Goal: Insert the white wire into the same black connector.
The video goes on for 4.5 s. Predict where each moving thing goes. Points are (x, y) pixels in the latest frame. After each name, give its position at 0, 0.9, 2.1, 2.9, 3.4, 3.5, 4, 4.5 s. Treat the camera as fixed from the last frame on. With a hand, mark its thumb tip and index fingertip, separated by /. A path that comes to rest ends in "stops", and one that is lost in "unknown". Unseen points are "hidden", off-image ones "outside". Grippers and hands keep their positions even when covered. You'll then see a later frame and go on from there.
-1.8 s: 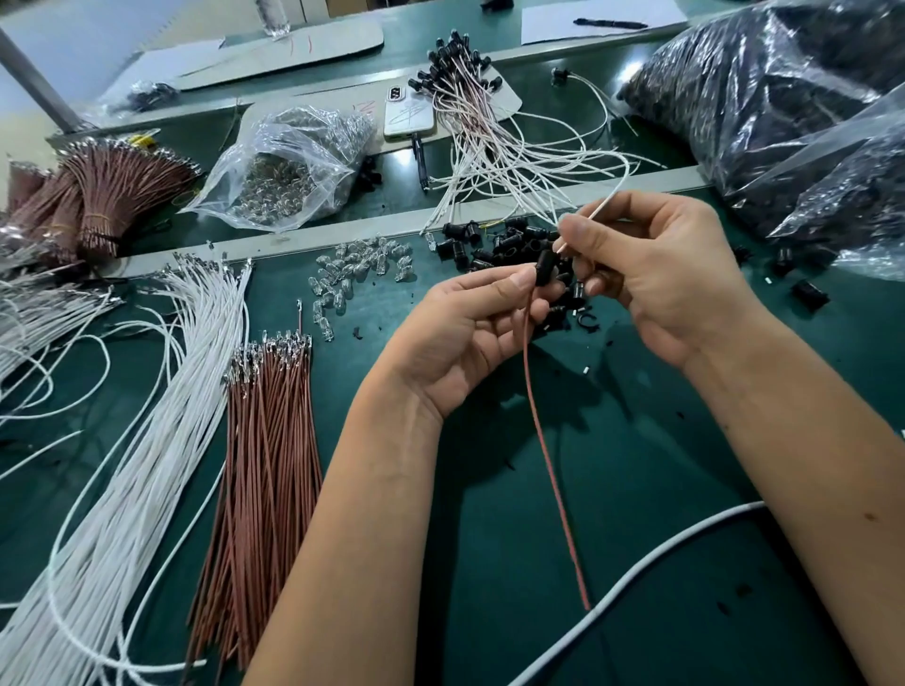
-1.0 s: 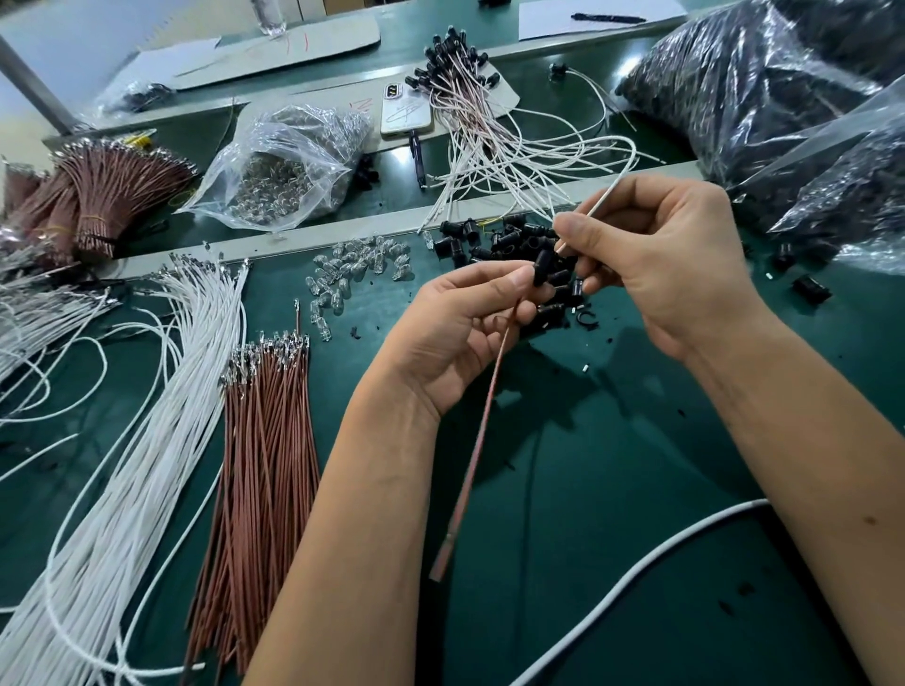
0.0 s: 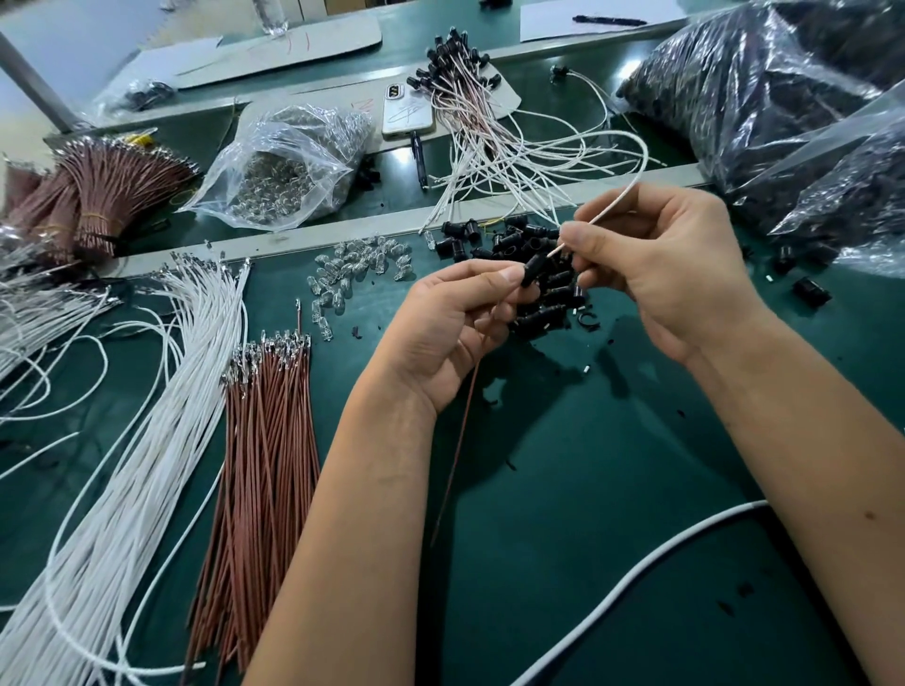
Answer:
white wire: (643, 158) (637, 153) (669, 131) (645, 164) (636, 184) (631, 204) (648, 168) (643, 182)
brown wire: (465, 417) (455, 420) (455, 407) (448, 412) (448, 412) (448, 410) (456, 399) (467, 392)
left hand: (520, 282)/(523, 275) (526, 263)/(527, 269) (506, 256)/(528, 262) (513, 269)/(510, 283) (522, 272)/(508, 286) (524, 273)/(511, 285) (527, 268)/(516, 279) (539, 276)/(544, 281)
right hand: (562, 235)/(578, 227) (547, 235)/(566, 227) (561, 212)/(584, 206) (556, 233)/(566, 225) (540, 255)/(550, 254) (541, 264)/(546, 268) (558, 211)/(541, 249) (555, 224)/(545, 263)

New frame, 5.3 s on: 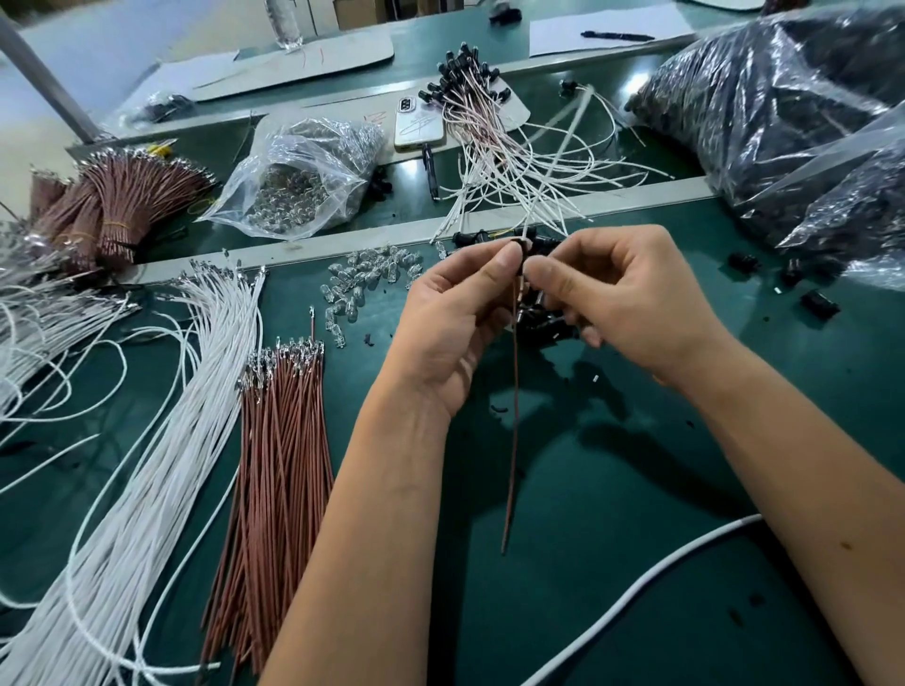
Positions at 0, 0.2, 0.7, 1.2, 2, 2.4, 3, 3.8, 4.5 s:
black connector: (520, 255) (519, 250) (461, 222) (518, 233) (495, 242) (500, 255) (481, 243) (531, 252) (532, 270)
white wire: (554, 167) (542, 161) (493, 286) (531, 321) (566, 405) (554, 458) (568, 478) stops
brown wire: (516, 403) (529, 402) (527, 376) (527, 395) (526, 405) (545, 403) (541, 393) (555, 392) (553, 401)
left hand: (523, 261)/(529, 257) (520, 254)/(524, 253) (459, 226)/(473, 225) (518, 243)/(529, 223) (494, 244)/(493, 240) (495, 253)/(492, 246) (485, 247)/(475, 237) (536, 271)/(518, 247) (524, 265)/(516, 257)
right hand: (527, 254)/(540, 281) (520, 269)/(529, 282) (540, 375)/(558, 380) (525, 350)/(530, 384) (542, 386)/(561, 417) (520, 337)/(529, 354) (512, 341)/(511, 362) (523, 290)/(527, 305) (529, 301)/(541, 305)

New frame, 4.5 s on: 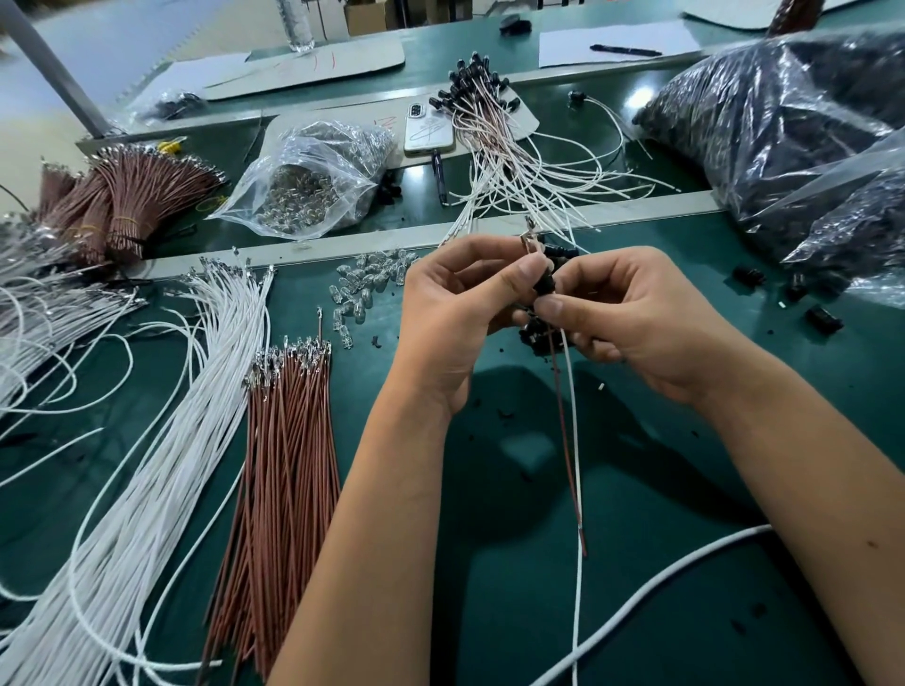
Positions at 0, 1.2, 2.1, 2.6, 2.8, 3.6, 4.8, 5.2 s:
black connector: (543, 277) (548, 293) (540, 295) (529, 292) (529, 291) (537, 291) (540, 278) (547, 271)
white wire: (578, 481) (583, 485) (591, 490) (594, 491) (621, 487) (636, 483) stops
brown wire: (560, 407) (552, 421) (557, 426) (569, 420) (585, 416) (579, 410) (579, 388) (581, 386)
left hand: (535, 272)/(528, 264) (537, 276)/(540, 274) (536, 284)/(536, 278) (517, 268)/(514, 270) (517, 266)/(513, 267) (526, 272)/(526, 272) (529, 271)/(521, 253) (550, 292)/(521, 258)
right hand: (540, 307)/(551, 312) (531, 346)/(575, 339) (548, 316)/(541, 326) (543, 324)/(545, 335) (544, 317)/(548, 332) (548, 334)/(563, 337) (548, 302)/(546, 301) (551, 304)/(556, 304)

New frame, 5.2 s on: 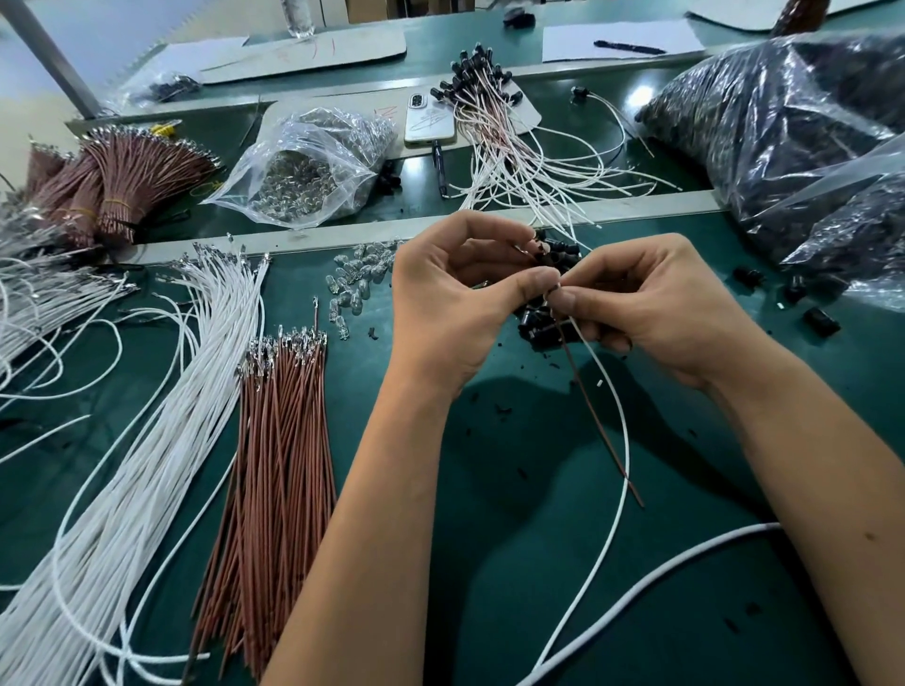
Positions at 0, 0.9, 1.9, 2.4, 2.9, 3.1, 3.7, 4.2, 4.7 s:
brown wire: (580, 382) (578, 370) (570, 370) (573, 367) (579, 359) (576, 343) (571, 368) stops
left hand: (552, 286)/(523, 250) (572, 296)/(547, 258) (567, 299)/(557, 249) (572, 298)/(561, 258) (575, 298)/(564, 250) (564, 296)/(551, 255) (567, 294)/(535, 251) stops
right hand: (553, 298)/(557, 299) (549, 280)/(568, 283) (554, 295)/(565, 292) (554, 291)/(568, 287) (551, 290)/(570, 292) (549, 275)/(552, 263) (547, 280)/(550, 269) (550, 279)/(549, 265) (555, 272)/(541, 269)

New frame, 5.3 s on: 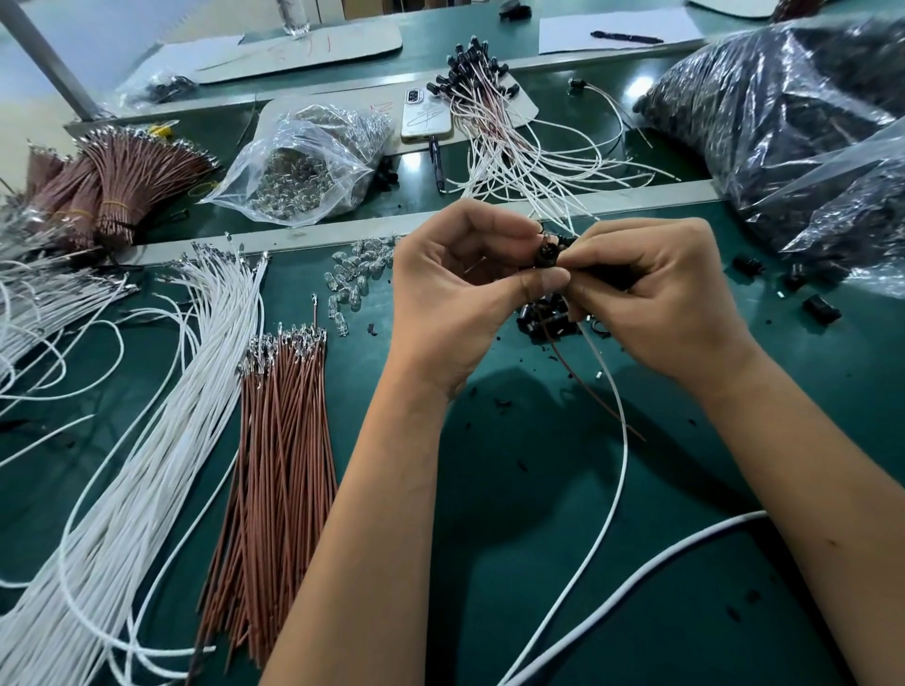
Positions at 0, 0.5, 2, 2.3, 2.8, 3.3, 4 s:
black connector: (547, 255) (546, 252) (544, 244) (541, 242) (540, 242) (535, 238) (517, 244)
white wire: (624, 470) (625, 469) (609, 464) (609, 463) (606, 463) (617, 463) (643, 458)
brown wire: (561, 361) (565, 357) (528, 368) (526, 366) (530, 366) (530, 365) (546, 364)
left hand: (563, 287)/(528, 243) (561, 287)/(528, 239) (548, 273)/(547, 240) (544, 276)/(544, 242) (549, 279)/(545, 240) (542, 270)/(542, 238) (506, 245)/(515, 249)
right hand: (550, 271)/(543, 269) (546, 269)/(544, 273) (547, 258)/(540, 257) (546, 257)/(542, 253) (541, 264)/(543, 254) (538, 272)/(539, 276) (545, 291)/(549, 306)

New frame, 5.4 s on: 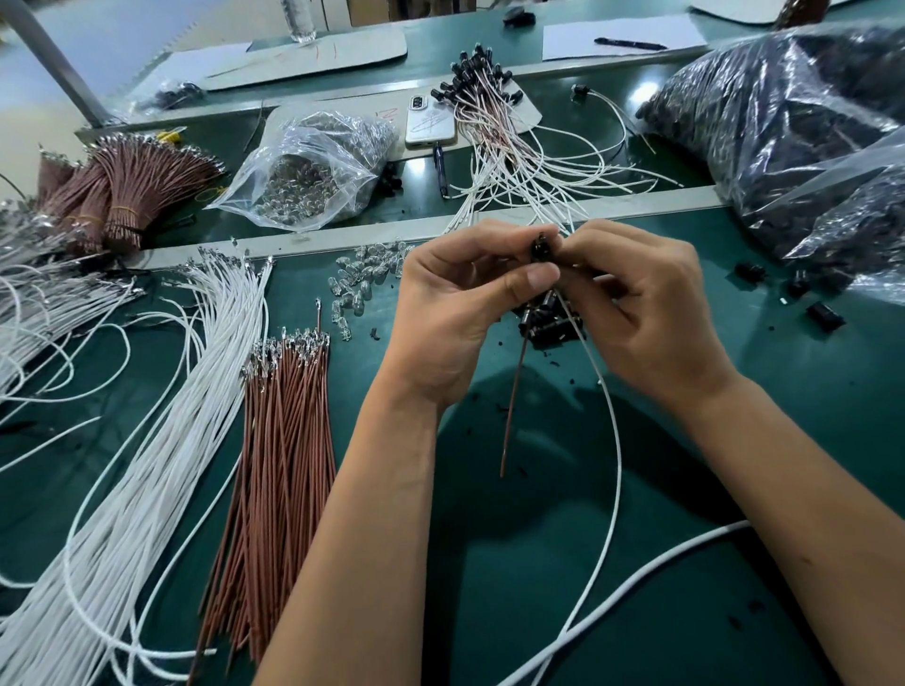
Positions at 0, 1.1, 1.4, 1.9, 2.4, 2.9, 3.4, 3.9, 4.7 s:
black connector: (542, 250) (529, 234) (541, 241) (560, 255) (553, 261) (563, 269) (556, 261) (524, 249) (550, 267)
white wire: (619, 470) (635, 461) (616, 461) (616, 460) (618, 460) (624, 459) (634, 455) (629, 462) (636, 475)
brown wire: (519, 365) (548, 377) (544, 375) (539, 373) (539, 375) (543, 378) (537, 375) (513, 392) (514, 388)
left hand: (552, 287)/(558, 246) (543, 265)/(542, 236) (546, 274)/(543, 240) (561, 291)/(561, 245) (567, 296)/(560, 254) (577, 299)/(574, 264) (574, 286)/(565, 232) (538, 272)/(528, 245) (557, 303)/(538, 274)
right hand: (551, 263)/(543, 266) (531, 295)/(533, 301) (529, 294)/(534, 298) (537, 280)/(540, 287) (532, 289)/(546, 300) (544, 288)/(555, 303) (548, 282)/(549, 288) (555, 257)/(545, 254) (561, 250)/(551, 276)

